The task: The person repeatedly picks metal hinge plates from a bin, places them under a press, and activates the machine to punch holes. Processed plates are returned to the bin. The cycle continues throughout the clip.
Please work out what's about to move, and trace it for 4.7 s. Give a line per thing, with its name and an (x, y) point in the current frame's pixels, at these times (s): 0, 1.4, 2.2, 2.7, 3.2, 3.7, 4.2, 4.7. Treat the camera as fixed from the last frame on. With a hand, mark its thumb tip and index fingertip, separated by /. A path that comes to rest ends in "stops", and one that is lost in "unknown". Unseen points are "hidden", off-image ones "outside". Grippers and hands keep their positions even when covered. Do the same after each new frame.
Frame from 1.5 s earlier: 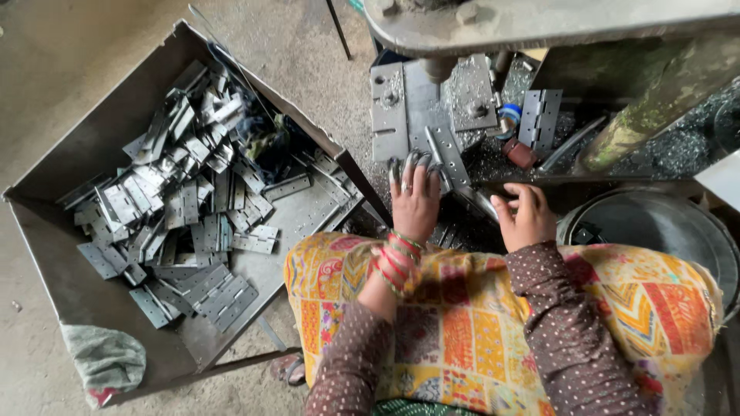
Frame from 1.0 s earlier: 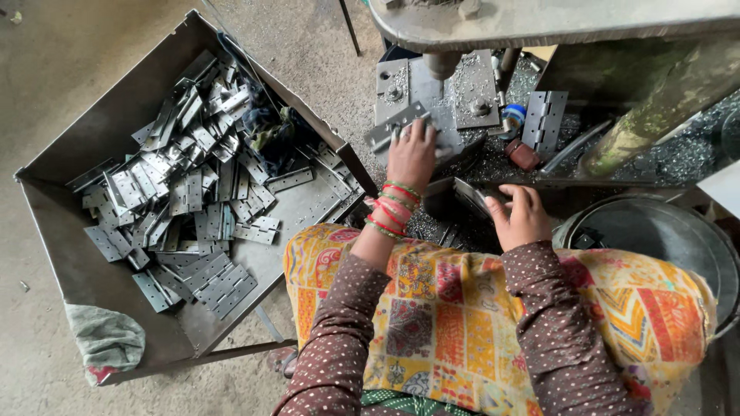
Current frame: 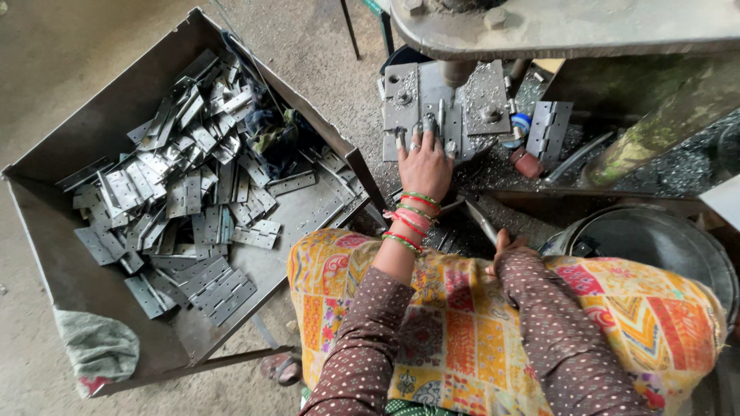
steel press lever handle: (483, 224) (484, 216) (485, 218) (521, 202) (530, 201) (539, 199) (488, 206) (496, 214)
steel hinge with holes: (442, 126) (438, 102) (440, 90) (436, 83) stops
steel hinge with holes: (257, 235) (257, 235) (257, 235) (257, 235) (263, 226) (259, 231) (284, 162) (448, 143)
left hand: (450, 157)/(435, 140) (441, 140)/(435, 129) (437, 126)/(435, 123) (397, 158)/(389, 142) (281, 226)/(247, 228) (273, 242)/(257, 243) (290, 182)/(279, 174) (462, 179)/(438, 156)
right hand: (488, 268)/(508, 229) (489, 253)/(511, 226) (489, 262)/(510, 229) (521, 221)/(540, 207) unknown

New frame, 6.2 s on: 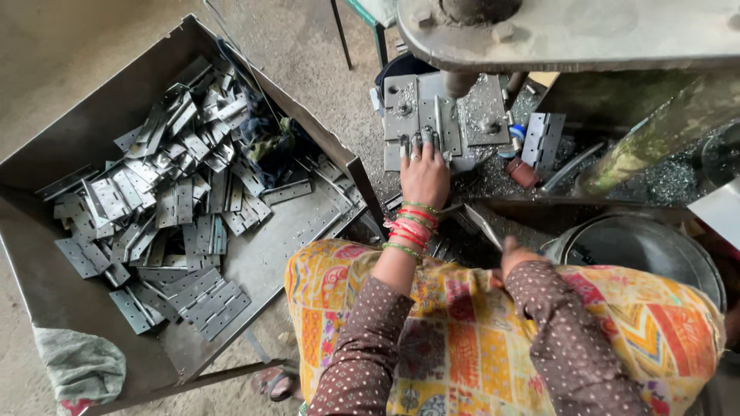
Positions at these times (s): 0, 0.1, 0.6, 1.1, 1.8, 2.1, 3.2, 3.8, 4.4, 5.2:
steel press lever handle: (487, 229) (493, 217) (489, 225) (493, 234) (498, 214) (496, 214) (491, 220) (496, 214) (497, 215) hidden
steel hinge with holes: (438, 126) (442, 114) (446, 109) (447, 98) (449, 151) (435, 137) (448, 133) (448, 116) (453, 98) hidden
left hand: (441, 155)/(433, 146) (443, 149)/(437, 142) (442, 144)/(438, 131) (439, 131)/(436, 128) (457, 170)/(454, 162) (443, 156)/(440, 130) (449, 162)/(440, 144) (448, 150)/(442, 137) (448, 144)/(445, 131) (301, 237)/(285, 219)
right hand: (490, 266)/(512, 237) (495, 256)/(520, 239) (500, 267)/(519, 241) (496, 265)/(515, 247) (513, 210)/(526, 201) (511, 211)/(523, 201) (501, 262)/(519, 234) stops

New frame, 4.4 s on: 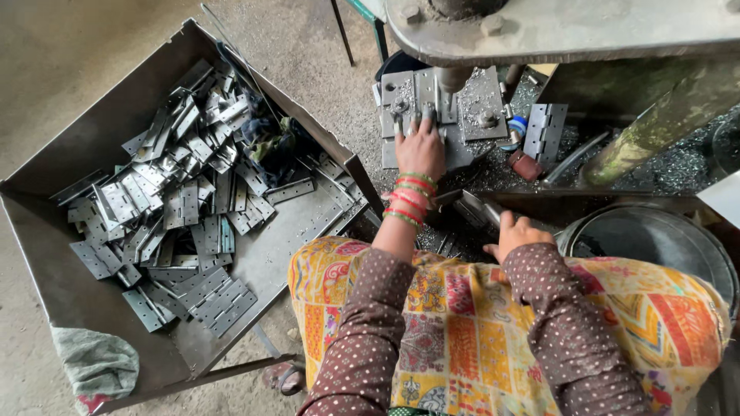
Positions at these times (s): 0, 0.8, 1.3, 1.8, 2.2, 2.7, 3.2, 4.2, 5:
steel press lever handle: (487, 211) hidden hidden (493, 205) (481, 212) (477, 207) (484, 226) (490, 217) (480, 231)
steel hinge with holes: (436, 97) hidden hidden hidden (422, 87) (422, 87) (422, 87) hidden hidden
steel hinge with holes: (230, 309) (230, 309) (245, 288) (253, 288) (273, 171) (427, 154) (425, 138) (424, 122) (421, 99)
left hand: (434, 142)/(431, 130) (294, 237)/(277, 220) (245, 291)/(201, 289) (239, 297)/(237, 289) (282, 198)/(281, 191) (453, 183)/(422, 160) (443, 165)/(429, 156) (433, 155)/(429, 149) (424, 129)/(425, 129)

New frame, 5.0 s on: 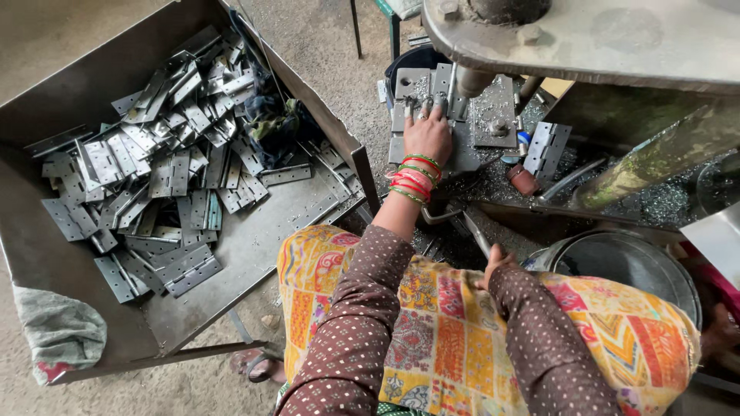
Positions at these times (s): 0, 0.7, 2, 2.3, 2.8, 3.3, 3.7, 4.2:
steel press lever handle: (479, 236) (499, 224) (487, 211) (482, 226) (482, 221) (481, 232) (475, 236) (475, 240)
steel hinge with holes: (451, 94) (467, 176) (453, 140) (448, 136) (446, 134) (452, 137) (446, 123) (452, 113)
left hand: (443, 126)/(443, 126) (452, 199)/(453, 187) (456, 173)/(442, 154) (461, 162)/(441, 149) (450, 168)/(437, 153) (450, 165)/(442, 158) (446, 156)/(438, 149) (451, 145)/(448, 133)
right hand: (475, 281)/(498, 256) (509, 218)/(520, 211) (499, 219)/(506, 221) (491, 256)/(505, 248) (481, 262)/(506, 242) (482, 272)/(504, 254) (472, 283)/(496, 254) (477, 278)/(496, 255)

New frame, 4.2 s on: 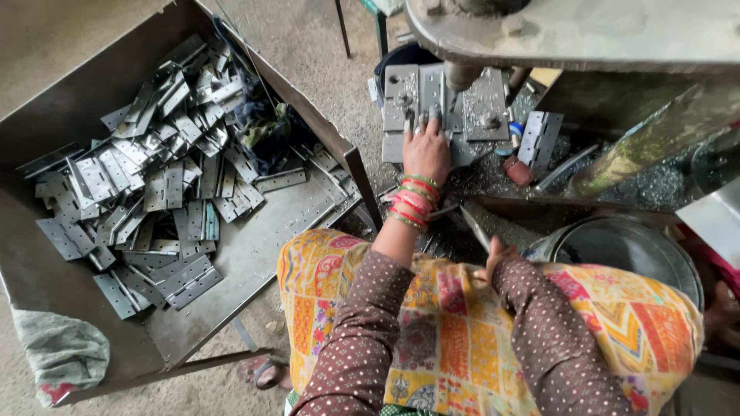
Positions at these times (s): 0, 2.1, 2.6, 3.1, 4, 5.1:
steel press lever handle: (476, 229) hidden hidden (486, 211) (486, 217) (481, 213)
steel hinge with holes: (443, 103) hidden hidden hidden (430, 84) (430, 84)
steel hinge with holes: (191, 282) (223, 272) (240, 272) (237, 277) (442, 151) (430, 125)
left hand: (445, 135)/(440, 124) (234, 279)/(195, 267) (228, 290)/(207, 261) (224, 290)/(215, 277) (453, 189)/(450, 163) (435, 155)/(428, 144)

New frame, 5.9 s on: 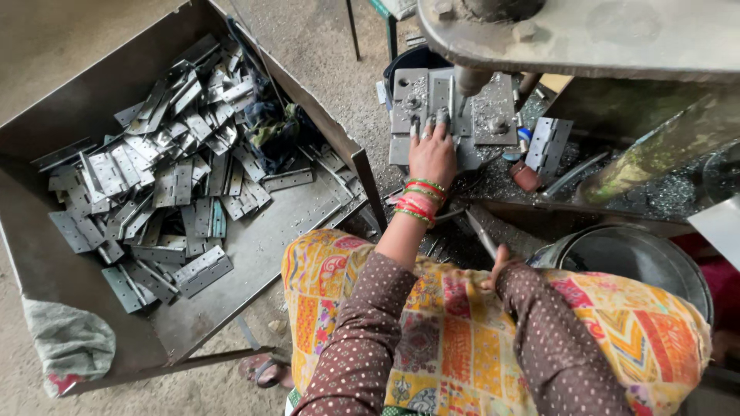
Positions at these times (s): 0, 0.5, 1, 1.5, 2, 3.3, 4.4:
steel press lever handle: (482, 235) (484, 228) (495, 210) (508, 218) (529, 228) stops
steel hinge with holes: (451, 104) (449, 93) (456, 110) (462, 141) (472, 149) stops
left hand: (448, 145)/(446, 137) (443, 130)/(443, 127) (453, 150)/(446, 151) (455, 163)/(455, 156) (471, 215)/(463, 182) (556, 339)/(566, 291) (546, 395)/(544, 349)
right hand: (478, 279)/(504, 254) (484, 270)/(508, 254) (499, 219)/(510, 207) (501, 211)/(509, 209) (565, 192)/(547, 191) (505, 243)/(510, 243) (590, 201)/(583, 203)

